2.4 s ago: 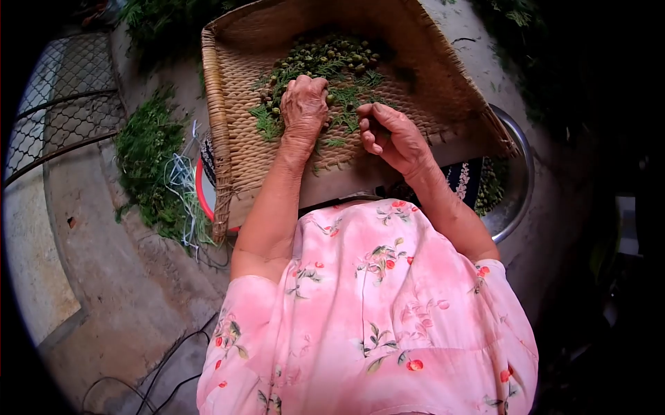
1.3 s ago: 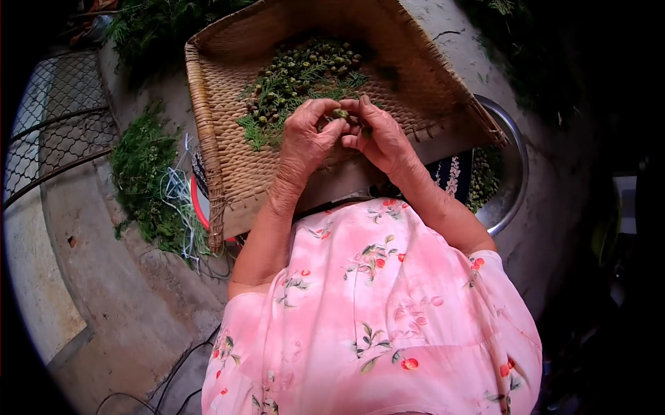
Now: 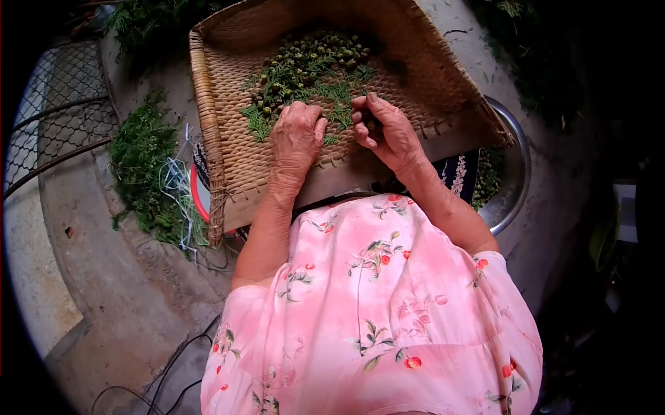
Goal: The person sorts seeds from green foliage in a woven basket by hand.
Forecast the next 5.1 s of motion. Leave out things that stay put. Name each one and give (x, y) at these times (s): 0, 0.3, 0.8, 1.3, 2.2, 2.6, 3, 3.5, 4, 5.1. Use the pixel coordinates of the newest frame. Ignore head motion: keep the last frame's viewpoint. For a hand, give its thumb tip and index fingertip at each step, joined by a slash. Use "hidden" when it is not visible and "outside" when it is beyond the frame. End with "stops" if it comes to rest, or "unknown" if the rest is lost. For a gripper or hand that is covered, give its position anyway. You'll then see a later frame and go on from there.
left hand: (321, 120)/(317, 113) (327, 114)/(322, 106) (302, 129)/(297, 123) (342, 125)/(337, 112) (299, 150)/(295, 138) (302, 105)/(296, 95) (303, 101)/(300, 88) (311, 97)/(309, 91) (304, 98)/(301, 90) (332, 100)/(326, 94)
right hand: (374, 93)/(356, 103) (372, 92)/(352, 102) (369, 95)/(351, 107) (363, 98)/(341, 113) (372, 100)/(356, 115) (368, 103)/(353, 114) (365, 101)/(349, 110) (380, 93)/(354, 105) (372, 97)/(350, 109) (370, 98)/(351, 110)

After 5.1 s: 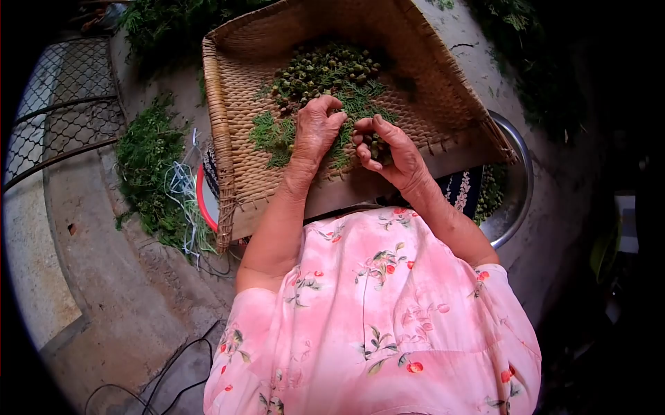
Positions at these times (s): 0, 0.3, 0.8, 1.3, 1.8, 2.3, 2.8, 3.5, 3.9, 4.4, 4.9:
handful of green seeds: (376, 146) (376, 147) (375, 148) (376, 148) (376, 149) (375, 148) (374, 147) (375, 147) (375, 145) (378, 138) (394, 148)
left hand: (342, 114)/(337, 108) (325, 106)/(327, 102) (331, 96)/(320, 87) (312, 91)/(311, 90) (315, 97)/(313, 88) (299, 84)/(303, 88) (332, 94)/(328, 91) (335, 85)/(328, 86) (330, 84)/(334, 81) (361, 101)/(375, 97) (326, 99)/(346, 95)

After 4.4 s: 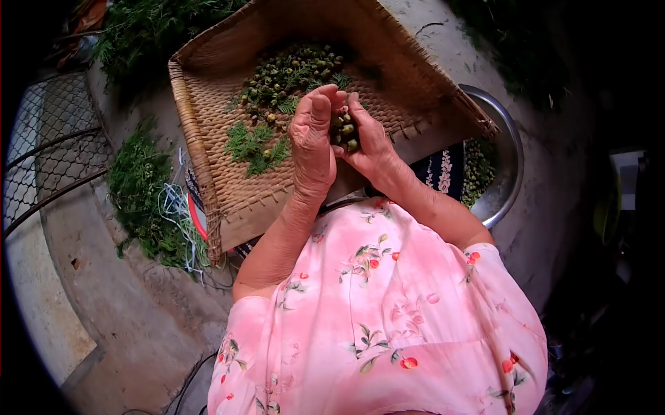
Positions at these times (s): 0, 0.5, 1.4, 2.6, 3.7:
handful of green seeds: (345, 131) (363, 138) hidden hidden hidden
left hand: (316, 97)/(334, 90) (282, 101)/(304, 93) (247, 116)/(251, 112) (241, 141)/(244, 134) (241, 144)/(264, 141)
right hand: (357, 93)/(335, 109) (372, 98)/(345, 114) (520, 149)/(502, 143) (287, 119)/(284, 113) (255, 133)/(255, 124)

